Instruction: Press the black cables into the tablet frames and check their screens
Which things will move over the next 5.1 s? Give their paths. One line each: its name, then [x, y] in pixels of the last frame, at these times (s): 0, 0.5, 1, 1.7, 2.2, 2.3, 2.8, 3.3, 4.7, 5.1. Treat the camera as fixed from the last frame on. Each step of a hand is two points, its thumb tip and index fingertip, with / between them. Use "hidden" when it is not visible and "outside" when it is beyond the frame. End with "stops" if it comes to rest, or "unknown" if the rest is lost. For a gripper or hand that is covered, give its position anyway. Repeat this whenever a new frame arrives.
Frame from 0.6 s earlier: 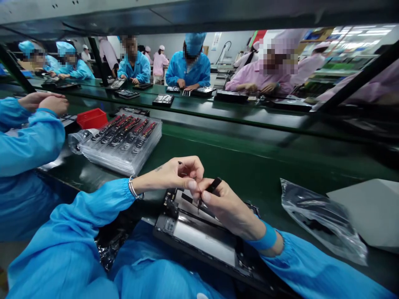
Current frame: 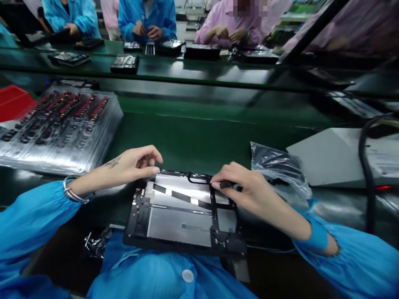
black tweezers: [226, 184] [218, 186] [217, 184] [214, 183] [214, 182] [214, 182] [216, 182] [220, 184] [214, 184] [263, 187]
left hand: [159, 170]/[158, 165] [166, 174]/[166, 174] [170, 185]/[175, 181] [172, 188]/[178, 183] [172, 185]/[178, 183] [174, 184]/[178, 182] [183, 192]/[188, 184] [175, 189]/[187, 178] [180, 187]/[191, 180] [191, 190]/[203, 179]
right hand: [218, 182]/[215, 188] [212, 186]/[210, 192] [213, 183]/[211, 189] [212, 183]/[210, 188] [210, 182]/[210, 188] [210, 182]/[210, 188] [212, 182]/[212, 188] [212, 183]/[214, 189] [212, 183]/[214, 188] [239, 179]/[224, 175]

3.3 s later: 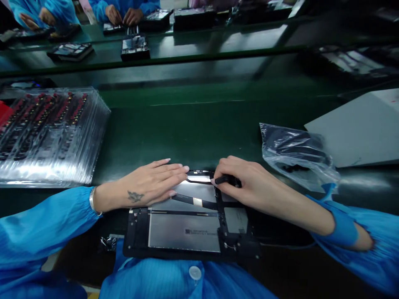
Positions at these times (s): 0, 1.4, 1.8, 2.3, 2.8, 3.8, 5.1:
black tablet with open back and silver battery: [188, 213] [188, 213] [188, 213] [186, 205] [184, 202] [230, 175] [209, 189]
black tweezers: [224, 179] [218, 180] [281, 190] outside [183, 291] [310, 240] [273, 239]
left hand: [174, 192]/[187, 176] [179, 188]/[192, 179] [193, 189]/[205, 176] [190, 166]/[192, 169] [188, 167]/[183, 165] [137, 195]/[134, 205] [151, 175]/[143, 189]
right hand: [216, 179]/[218, 186] [216, 179]/[219, 185] [248, 181]/[228, 174] outside/[146, 260] [173, 279]/[148, 273] [250, 208]/[268, 184] [231, 215]/[237, 179]

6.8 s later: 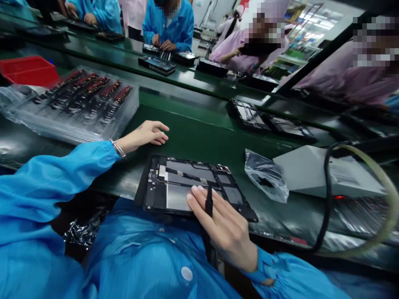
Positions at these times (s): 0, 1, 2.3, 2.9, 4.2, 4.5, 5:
black tablet with open back and silver battery: [196, 188] [187, 203] stops
black tweezers: [209, 203] [229, 170] [222, 171] [234, 167] [216, 160] stops
left hand: [167, 137]/[170, 133] [179, 164]/[181, 165] [174, 167]/[186, 165] [183, 161]/[194, 162] [180, 161]/[193, 163] stops
right hand: [205, 212]/[190, 198] [213, 171]/[209, 170] [212, 172]/[208, 170] [220, 161]/[216, 162] [208, 159]/[202, 162] stops

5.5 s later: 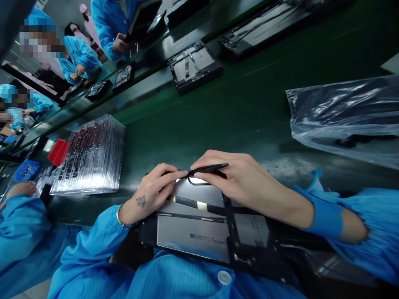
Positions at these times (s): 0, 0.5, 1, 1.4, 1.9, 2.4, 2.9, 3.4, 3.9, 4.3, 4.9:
black tablet with open back and silver battery: [207, 221] [207, 221] [207, 221] [207, 221] [198, 202] [182, 183] hidden [182, 195] [188, 192] [189, 193] [198, 200]
black tweezers: [209, 169] [217, 158] [223, 150] [224, 148] [269, 126] [192, 236] [334, 216] [299, 201] [268, 185] [273, 184] [286, 229]
left hand: [172, 179]/[187, 173] [174, 178]/[189, 170] [177, 183]/[190, 170] [187, 177]/[192, 171] [184, 169]/[184, 169] [168, 153]/[169, 152] [113, 154]/[136, 158] [133, 171]/[139, 189] [149, 164]/[147, 184] [148, 164]/[146, 185] [152, 174]/[152, 194]
right hand: [199, 170]/[191, 174] [203, 160]/[201, 169] [206, 155]/[203, 162] [207, 152]/[204, 157] [233, 136]/[223, 132] [198, 252]/[181, 245] [238, 168]/[253, 169] [221, 174]/[231, 147] [212, 176]/[219, 149] [216, 171]/[219, 148] [228, 199]/[224, 169]

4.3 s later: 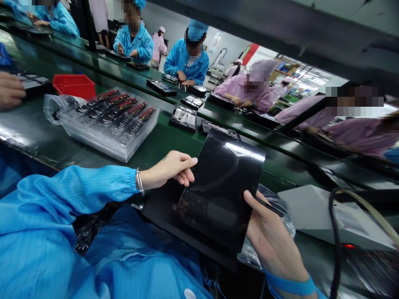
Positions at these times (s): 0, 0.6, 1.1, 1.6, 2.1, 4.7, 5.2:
black tablet with open back and silver battery: [221, 191] [227, 198] [215, 202] [221, 201] [227, 202] [191, 215] [191, 215]
black tweezers: [268, 206] [270, 226] [258, 224] [262, 227] [268, 234] hidden hidden
left hand: [198, 159]/[189, 170] [201, 167]/[190, 179] [195, 168]/[189, 180] stops
right hand: [244, 188]/[240, 179] [244, 205]/[241, 190] [235, 204]/[230, 192] [238, 206]/[237, 193] [242, 211]/[243, 195] unknown

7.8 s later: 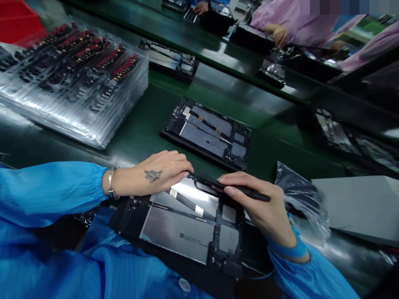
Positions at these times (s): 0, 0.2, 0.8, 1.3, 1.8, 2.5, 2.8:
black tweezers: [240, 190] [239, 191] [242, 190] [277, 182] [253, 186] [251, 173] [245, 174]
left hand: [188, 173]/[191, 174] [187, 173]/[190, 174] [176, 183]/[191, 183] [189, 193]/[200, 184] [187, 195]/[200, 184] [186, 191]/[198, 184] [187, 191]/[198, 184]
right hand: [224, 186]/[221, 184] [224, 187]/[219, 185] [231, 187]/[224, 184] [265, 182]/[260, 175] [240, 183]/[233, 183] [240, 167]/[232, 172] [231, 172]/[228, 170]

